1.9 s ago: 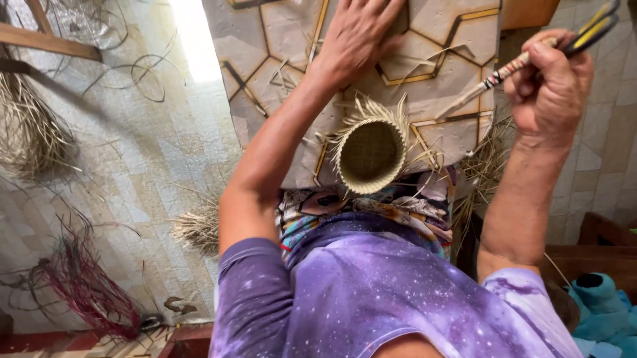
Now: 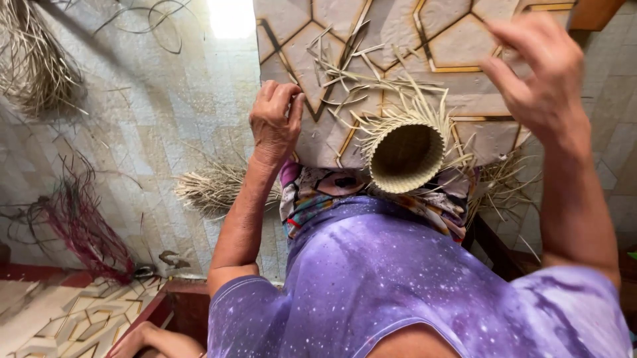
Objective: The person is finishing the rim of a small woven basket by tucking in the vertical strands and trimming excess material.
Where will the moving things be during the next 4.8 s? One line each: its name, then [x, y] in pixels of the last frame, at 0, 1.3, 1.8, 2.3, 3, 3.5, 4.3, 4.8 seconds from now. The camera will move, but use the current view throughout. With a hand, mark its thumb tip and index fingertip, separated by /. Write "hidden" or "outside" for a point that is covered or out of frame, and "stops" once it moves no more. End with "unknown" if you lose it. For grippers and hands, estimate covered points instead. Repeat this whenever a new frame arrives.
small woven straw basket: [405, 152] hidden hidden [620, 156] [566, 99] [636, 123] [499, 111] [440, 129]
pile of straw clippings: [353, 72] [416, 95] [383, 91] [373, 86] [386, 76] hidden hidden hidden
left hand: [299, 91]/[296, 93] [403, 116]/[393, 77] [445, 156]/[452, 99] [444, 129]/[452, 75] [391, 144]/[381, 91] unknown

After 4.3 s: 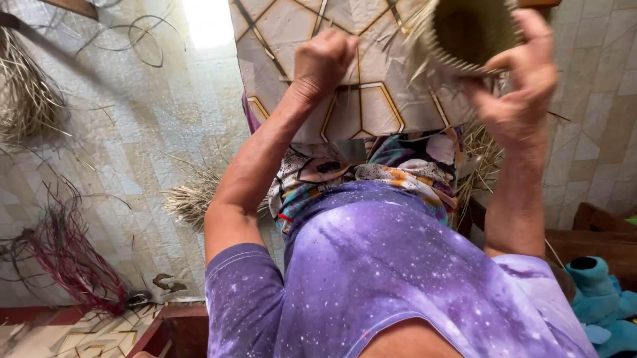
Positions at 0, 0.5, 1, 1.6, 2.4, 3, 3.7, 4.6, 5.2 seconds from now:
small woven straw basket: [466, 33] [414, 64] [413, 64] [531, 47] [456, 75] [456, 70] [565, 72] [459, 70] [405, 87]
left hand: [356, 39]/[338, 55] [416, 15]/[401, 43] [407, 65]/[406, 76] [349, 130]/[315, 79] [394, 73]/[380, 23] [374, 58]/[378, 55] [373, 97]/[345, 49] [331, 97]/[336, 101] [391, 121]/[390, 104]
right hand: [464, 76]/[487, 64] [416, 99]/[418, 83] [406, 103]/[419, 80] [519, 92]/[543, 86] [481, 105]/[483, 99] [473, 101]/[480, 94] [545, 110]/[565, 109] [466, 99]/[481, 95] [442, 103]/[437, 77]

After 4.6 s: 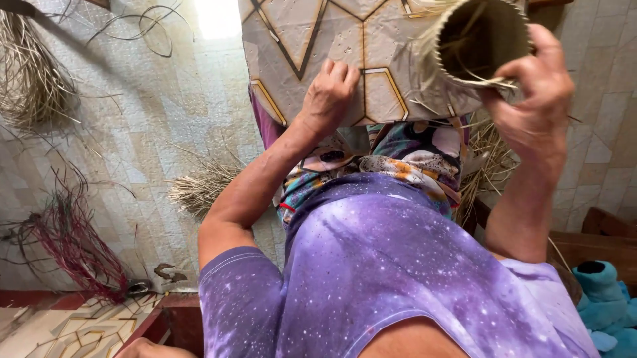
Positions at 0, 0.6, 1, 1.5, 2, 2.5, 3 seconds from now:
small woven straw basket: [475, 46] [418, 60] [379, 74] [372, 76] [375, 76] [376, 69] [383, 74]
left hand: [340, 78]/[345, 81] [402, 99]/[401, 80] [364, 100]/[360, 76] [359, 93]/[357, 91] [382, 110]/[374, 106] [382, 111]/[381, 110] [389, 111]/[384, 114]
right hand: [481, 77]/[497, 72] [455, 78]/[451, 48] [405, 103]/[410, 51] [393, 112]/[402, 59] [398, 80]/[401, 83] [405, 114]/[398, 79] [385, 88]/[390, 87]

